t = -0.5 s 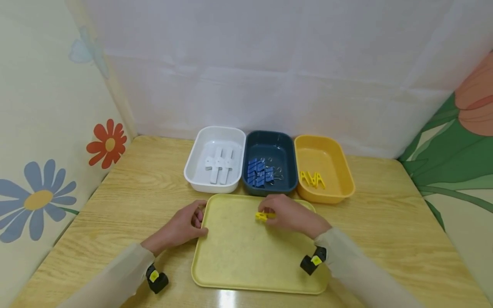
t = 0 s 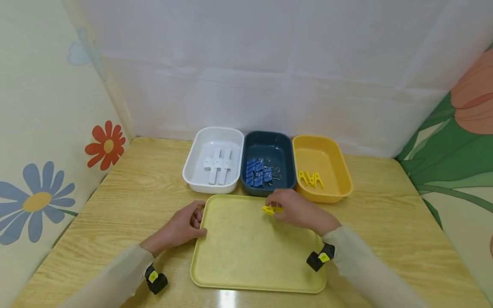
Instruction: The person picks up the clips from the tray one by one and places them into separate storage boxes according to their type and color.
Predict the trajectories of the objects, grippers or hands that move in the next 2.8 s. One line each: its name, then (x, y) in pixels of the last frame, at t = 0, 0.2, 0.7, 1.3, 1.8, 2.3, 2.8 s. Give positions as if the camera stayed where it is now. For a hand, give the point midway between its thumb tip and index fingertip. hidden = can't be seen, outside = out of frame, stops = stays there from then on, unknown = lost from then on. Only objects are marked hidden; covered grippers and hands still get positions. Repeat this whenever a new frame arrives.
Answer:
yellow plastic clothespin: (270, 210) (275, 205) (281, 196) (291, 183) (305, 176) (314, 172) (321, 171)
right hand: (260, 212) (264, 208) (271, 198) (280, 184) (295, 178) (306, 172) (312, 171)

